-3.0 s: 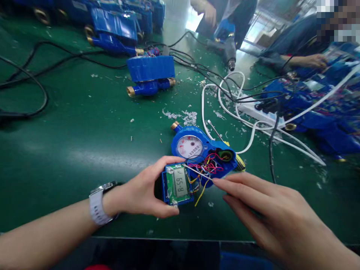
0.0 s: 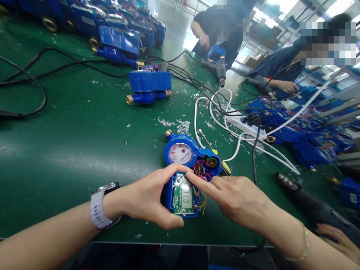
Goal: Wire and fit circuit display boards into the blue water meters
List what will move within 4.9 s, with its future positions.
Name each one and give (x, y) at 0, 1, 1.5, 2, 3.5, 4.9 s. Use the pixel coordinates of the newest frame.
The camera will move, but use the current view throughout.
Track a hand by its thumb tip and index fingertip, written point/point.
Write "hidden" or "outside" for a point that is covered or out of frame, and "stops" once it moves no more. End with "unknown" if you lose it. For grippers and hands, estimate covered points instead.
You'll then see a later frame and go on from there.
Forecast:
right hand: (221, 190)/(187, 173) (227, 194)/(197, 180) (218, 190)/(188, 172) (208, 184)/(186, 167) (215, 216)/(215, 205) (216, 217)/(216, 204)

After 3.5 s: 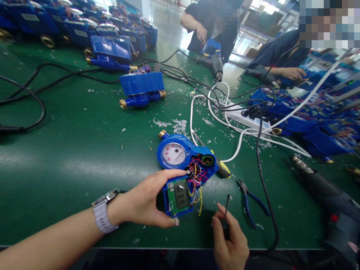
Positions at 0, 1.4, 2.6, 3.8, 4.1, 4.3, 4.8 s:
blue water meter with display board and wires: (183, 170) (183, 169) (188, 172) (186, 166) (188, 172) (189, 182) (198, 219)
dark green-handled screwdriver: (227, 208) (225, 207) (215, 201) stops
left hand: (175, 223)/(185, 173) (176, 230)/(184, 175) (184, 221)/(203, 194) (184, 150)/(187, 147) (180, 159)/(178, 147) (179, 168)/(175, 153) (187, 199)/(179, 173)
right hand: (216, 217)/(216, 206) (217, 218)/(217, 204) (201, 244)/(195, 201) (240, 136)/(229, 136) (240, 157)/(222, 148) (228, 200)/(205, 179) (234, 261)/(209, 225)

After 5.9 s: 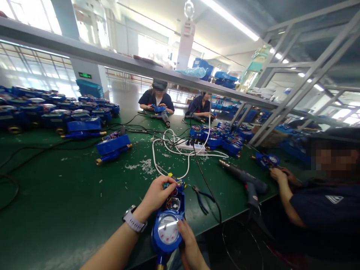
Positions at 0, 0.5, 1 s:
blue water meter with display board and wires: (169, 221) (166, 212) (166, 211)
left hand: (176, 184)/(176, 187) (168, 175)/(169, 178) (167, 174)/(167, 177)
right hand: (179, 220)/(171, 216) (174, 208)/(166, 206) (254, 192)/(257, 192)

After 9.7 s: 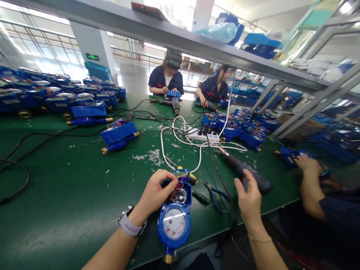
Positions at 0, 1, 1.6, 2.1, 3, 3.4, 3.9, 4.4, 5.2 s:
blue water meter with display board and wires: (176, 214) (171, 213) (169, 214) stops
left hand: (176, 180)/(176, 184) (176, 185)/(178, 190) (174, 186)/(175, 191) (174, 188)/(175, 191) (174, 191)/(176, 195) (175, 192)/(175, 196) (172, 188)/(174, 192) (169, 186)/(168, 187) (170, 185)/(169, 188)
right hand: (235, 179)/(241, 171) (188, 180)/(187, 184) (177, 189)/(176, 184) (187, 180)/(185, 181) (181, 190)/(180, 188) (180, 192)/(179, 189) (178, 188)/(179, 183) (167, 189)/(168, 192) (167, 187)/(168, 193)

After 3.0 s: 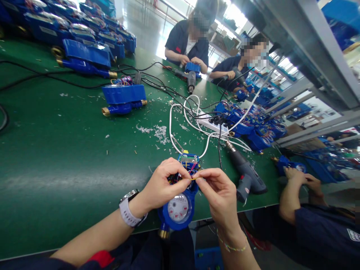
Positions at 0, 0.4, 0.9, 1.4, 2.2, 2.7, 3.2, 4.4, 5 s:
left hand: (189, 178)/(189, 183) (190, 179)/(190, 184) (188, 175)/(189, 179) (183, 171)/(182, 173) (183, 170)/(182, 173) (181, 167)/(184, 163) (185, 171)/(184, 174) stops
right hand: (197, 179)/(198, 178) (196, 181)/(198, 179) (196, 177)/(198, 172) (182, 174)/(182, 178) (183, 173)/(182, 178) (186, 172)/(186, 179) (185, 172)/(183, 179) (186, 174)/(182, 178) (184, 173)/(180, 177)

